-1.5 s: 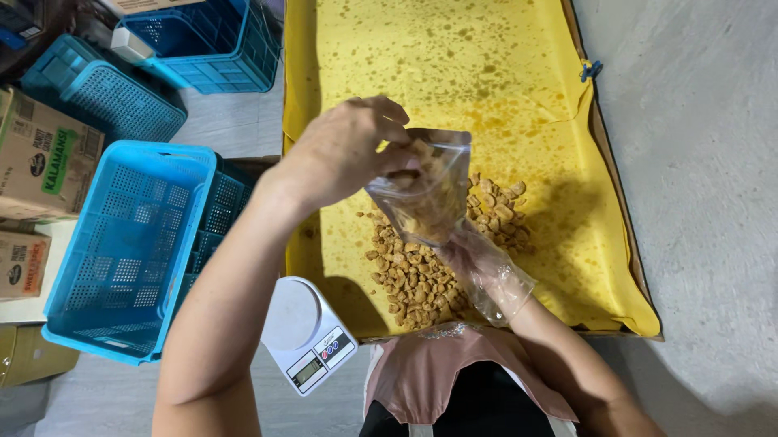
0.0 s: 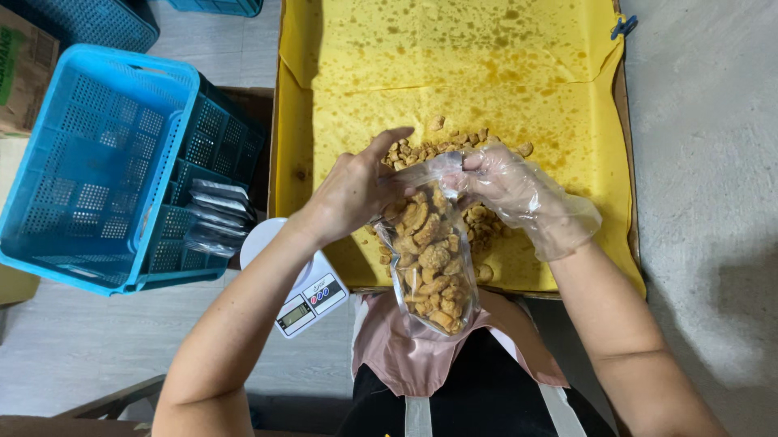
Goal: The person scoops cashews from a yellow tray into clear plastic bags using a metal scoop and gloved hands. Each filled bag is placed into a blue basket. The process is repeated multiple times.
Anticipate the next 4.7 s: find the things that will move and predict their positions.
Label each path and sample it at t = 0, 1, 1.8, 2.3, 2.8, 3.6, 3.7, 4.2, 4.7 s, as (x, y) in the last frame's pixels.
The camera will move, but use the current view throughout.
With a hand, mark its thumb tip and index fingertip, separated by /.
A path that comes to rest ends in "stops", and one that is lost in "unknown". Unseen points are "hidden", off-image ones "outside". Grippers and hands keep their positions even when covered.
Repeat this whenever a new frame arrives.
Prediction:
clear pouch full of cashews: (429, 251) (411, 262) (79, 185) (210, 201) (202, 194) (183, 216) (183, 216) hidden hidden
silver-backed plastic pouch: hidden hidden hidden hidden hidden (259, 224) (254, 222) (239, 196) (440, 175)
left hand: (408, 184)/(411, 152) (363, 212)/(367, 186) (49, 219)/(23, 178) (195, 190)/(191, 178) (186, 189)/(174, 183) (258, 244)/(263, 252) (249, 243)/(256, 249) (285, 209)/(288, 209) (443, 197)/(439, 197)
right hand: (445, 171)/(435, 182) (412, 190)/(407, 197) (230, 152)/(227, 160) (213, 177)/(224, 186) (231, 172)/(241, 179) (270, 201)/(268, 202) (285, 201)/(282, 201) (397, 184)/(389, 179) (459, 194)/(452, 193)

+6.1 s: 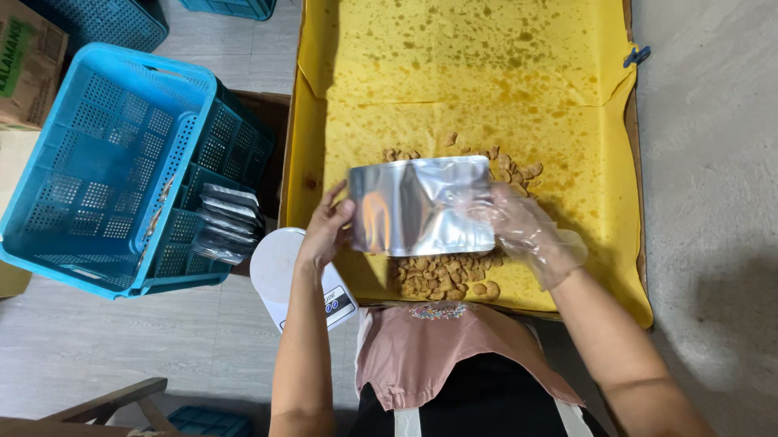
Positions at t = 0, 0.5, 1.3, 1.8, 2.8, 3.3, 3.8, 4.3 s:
silver-backed plastic pouch: (421, 206) (428, 196) (447, 204) (428, 152) (341, 164) (353, 200) (413, 215) (472, 208)
handful of cashews: hidden hidden hidden hidden hidden hidden (469, 211) (492, 195)
left hand: (353, 200)/(341, 180) (374, 188)/(365, 176) (367, 186)/(379, 195) (403, 180)/(425, 167) (321, 187)/(329, 145) (332, 222)/(341, 178) (411, 230)/(408, 193) (478, 226)/(457, 185)
right hand: (486, 188)/(460, 190) (483, 219)/(472, 200) (506, 207)/(501, 201) (431, 172)/(418, 150) (421, 236)/(407, 215) (434, 246)/(426, 233) (472, 195)/(465, 185) (518, 180)/(517, 163)

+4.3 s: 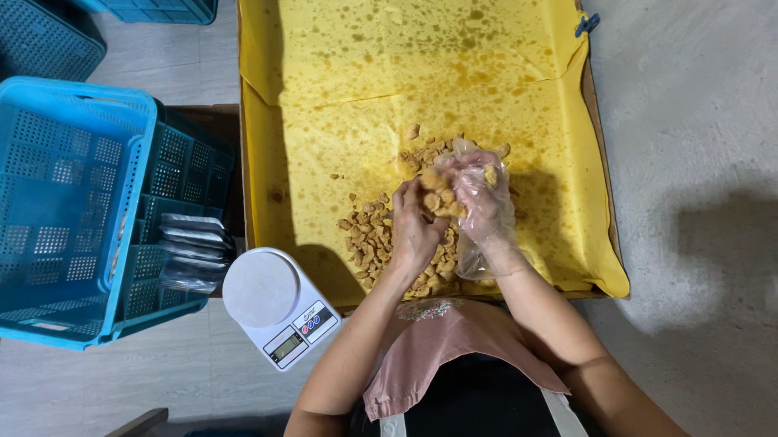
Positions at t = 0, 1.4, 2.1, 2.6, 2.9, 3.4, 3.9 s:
silver-backed plastic pouch: (432, 204) (339, 240) (342, 243) (383, 223) (449, 204) (459, 199) (403, 207)
handful of cashews: hidden hidden hidden (456, 202) (473, 191) (467, 189) hidden
left hand: (440, 222)/(414, 182) (331, 265)/(320, 225) (337, 264)/(328, 223) (379, 250)/(375, 199) (459, 223)/(438, 177) (466, 216)/(459, 179) (396, 224)/(399, 187)
right hand: (464, 179)/(464, 158) (423, 232)/(416, 194) (437, 233)/(419, 212) (456, 194)/(450, 179) (491, 186)/(489, 160) (478, 177)/(466, 167) (521, 196)/(550, 173)

